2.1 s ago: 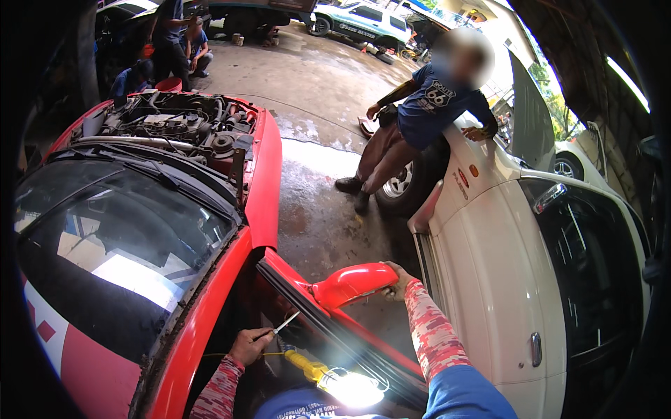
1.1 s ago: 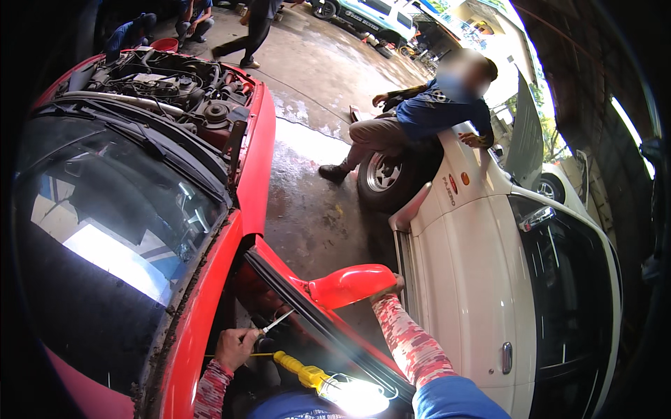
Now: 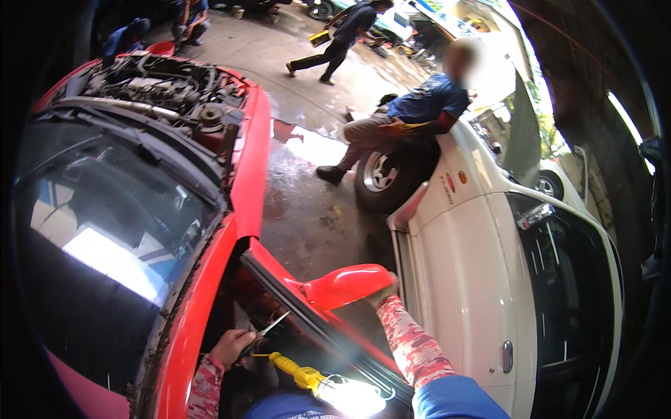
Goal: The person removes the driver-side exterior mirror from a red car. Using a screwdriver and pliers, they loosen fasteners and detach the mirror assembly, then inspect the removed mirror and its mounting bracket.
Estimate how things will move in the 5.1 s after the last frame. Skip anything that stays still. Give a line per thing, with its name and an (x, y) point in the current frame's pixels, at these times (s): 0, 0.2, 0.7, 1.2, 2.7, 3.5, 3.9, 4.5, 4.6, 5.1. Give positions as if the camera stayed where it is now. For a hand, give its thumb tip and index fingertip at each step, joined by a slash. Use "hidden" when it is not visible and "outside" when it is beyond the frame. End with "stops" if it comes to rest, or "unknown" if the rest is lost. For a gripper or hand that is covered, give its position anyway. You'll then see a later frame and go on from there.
needle-nose pliers with dark handles: (260, 334) (256, 333) (258, 334) (256, 330) (257, 334) (240, 333) (245, 329) (246, 337) (245, 340) (245, 343)
red car door: (339, 338) (339, 338) (339, 338) (339, 338) (378, 370) (374, 366) stops
left hand: (253, 337)/(258, 344) (247, 345)/(248, 340) (247, 334)/(249, 341) (250, 343)/(246, 332) (253, 347)/(250, 333) (253, 339)/(244, 331) (251, 336)/(244, 327) (253, 352)/(249, 327) (251, 354)/(246, 329) (254, 352)/(242, 336)
right hand: (383, 271)/(372, 269) (385, 272)/(369, 268) (381, 277)/(367, 271) (384, 280)/(376, 281) (315, 327)/(319, 315) (239, 328)/(244, 325) (265, 300)/(274, 304) (281, 298)/(282, 295) (280, 298)/(282, 294) (287, 298)/(285, 295)

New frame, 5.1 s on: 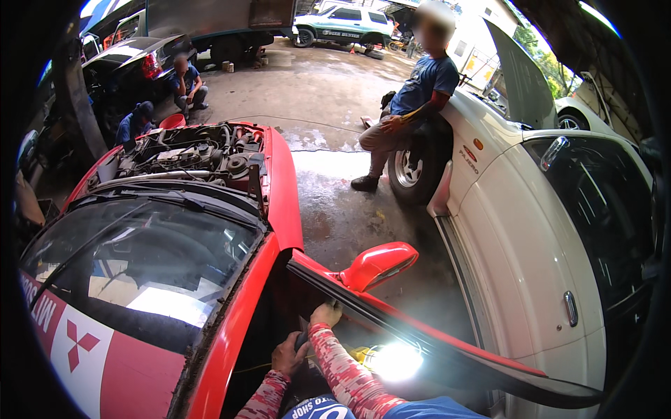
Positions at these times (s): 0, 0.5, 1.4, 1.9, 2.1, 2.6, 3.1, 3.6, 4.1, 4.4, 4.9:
needle-nose pliers with dark handles: (302, 338) (304, 337) (301, 337) (300, 334) (299, 335) (301, 335) (301, 332) (305, 330) (310, 325) (312, 330) (261, 381)
left hand: (311, 345)/(300, 333) (312, 342)/(304, 328) (311, 341)/(307, 331) (310, 339)/(304, 331) (309, 339)/(305, 331) (309, 338)/(301, 329) (307, 334)/(304, 326) (305, 331)/(308, 336) (307, 337)/(301, 329) (309, 347)/(303, 340) (272, 382)/(269, 384)
right hand: (335, 295)/(335, 294) (331, 300)/(326, 298) (331, 296)/(329, 296) (334, 295)/(328, 296) (331, 295)/(327, 295) (333, 298)/(323, 299) (332, 295)/(327, 298) (333, 296)/(327, 298) (330, 300)/(319, 306) (320, 307)/(314, 311) (281, 382)/(269, 368)

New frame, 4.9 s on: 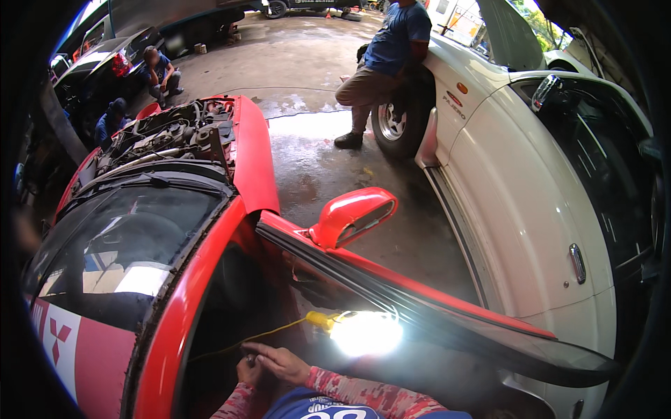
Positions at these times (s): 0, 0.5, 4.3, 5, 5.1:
needle-nose pliers with dark handles: (252, 358) (266, 394) hidden hidden hidden
red car door: (409, 302) (409, 302) hidden (375, 310) (375, 310)
left hand: (263, 359)/(260, 361) (275, 397)/(274, 402) (252, 344)/(242, 340) (254, 358)/(247, 351) (255, 358)/(248, 352)
right hand: (259, 358)/(247, 344) (417, 399)/(406, 384) unknown

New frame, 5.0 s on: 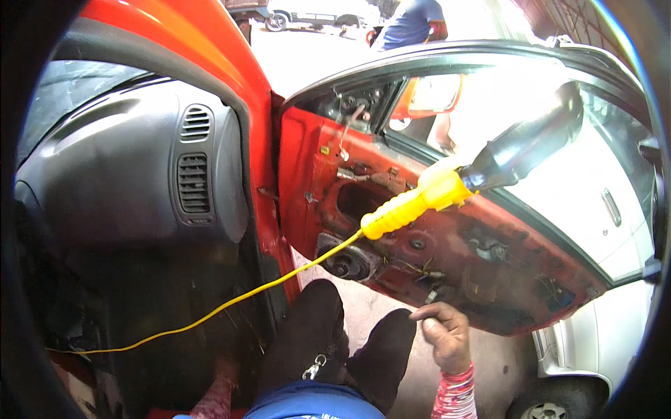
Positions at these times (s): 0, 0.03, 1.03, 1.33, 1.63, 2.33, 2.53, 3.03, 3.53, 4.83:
silver locking pliers: hidden hidden (282, 207) (290, 184) (298, 175) (316, 165) (329, 154) (335, 153) (337, 154) (343, 156)
left hand: (237, 367)/(228, 356) (239, 366)/(230, 357) (256, 283)/(252, 273) (244, 251)/(262, 227) (217, 246)/(282, 212) (282, 232)/(309, 202) (298, 220)/(325, 197) (316, 209)/(329, 172) (318, 215)/(324, 171) (323, 217)/(319, 213)
right hand: (428, 323)/(414, 317) (418, 324)/(404, 318) (277, 205)/(277, 185) (272, 206)/(254, 205) (289, 187)/(276, 191) (315, 163)/(304, 179) (323, 156)/(309, 174) (332, 150)/(317, 164) (323, 150)/(313, 167) (335, 144)/(328, 169)

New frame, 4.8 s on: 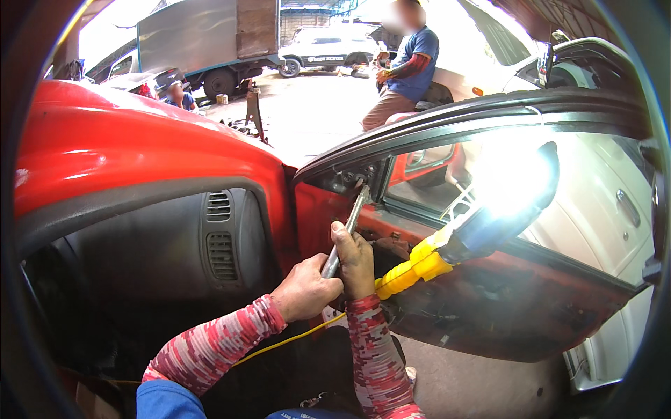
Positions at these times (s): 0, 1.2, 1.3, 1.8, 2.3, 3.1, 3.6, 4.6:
silver locking pliers: (348, 228) (336, 234) (332, 233) (334, 232) (329, 238) (334, 236) (330, 242) (336, 232)
left hand: (334, 283)/(332, 278) (314, 238)/(349, 250) (305, 237)/(342, 244) (313, 261)/(311, 259) (290, 255)/(316, 269) (314, 274)/(310, 268) (316, 284)/(304, 266) (323, 259)/(313, 254)
right hand: (339, 221)/(336, 242) (366, 233)/(327, 238) (361, 227)/(321, 223) (343, 216)/(331, 215) (347, 231)/(317, 228) (334, 266)/(327, 259) (326, 298)/(317, 287) (326, 260)/(298, 247)

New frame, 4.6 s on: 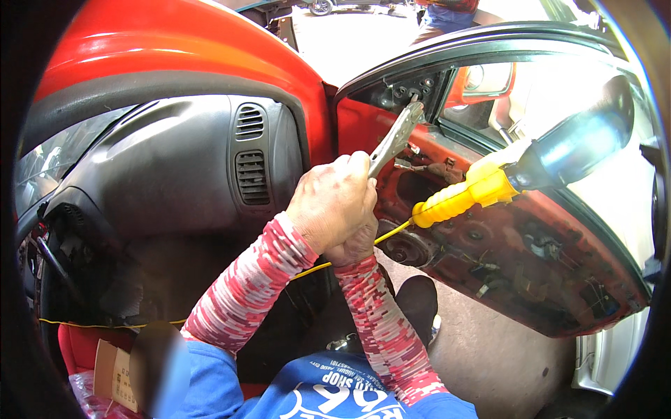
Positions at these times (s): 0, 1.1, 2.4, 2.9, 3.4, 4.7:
silver locking pliers: (384, 152) (281, 246) hidden hidden hidden hidden
red side mirror: (483, 83) (483, 83) (483, 83) (483, 83) (483, 83) (466, 78)
red car door: (506, 217) (506, 217) (506, 217) (506, 217) (506, 217) (519, 202)
left hand: (369, 181)/(357, 174) (266, 336)/(296, 272) (331, 318)/(343, 323) (415, 124)/(405, 131) (415, 142)/(411, 146) (407, 138)/(415, 142)
right hand: (370, 184)/(339, 167) (269, 303)/(269, 302) (463, 372)/(450, 371) unknown

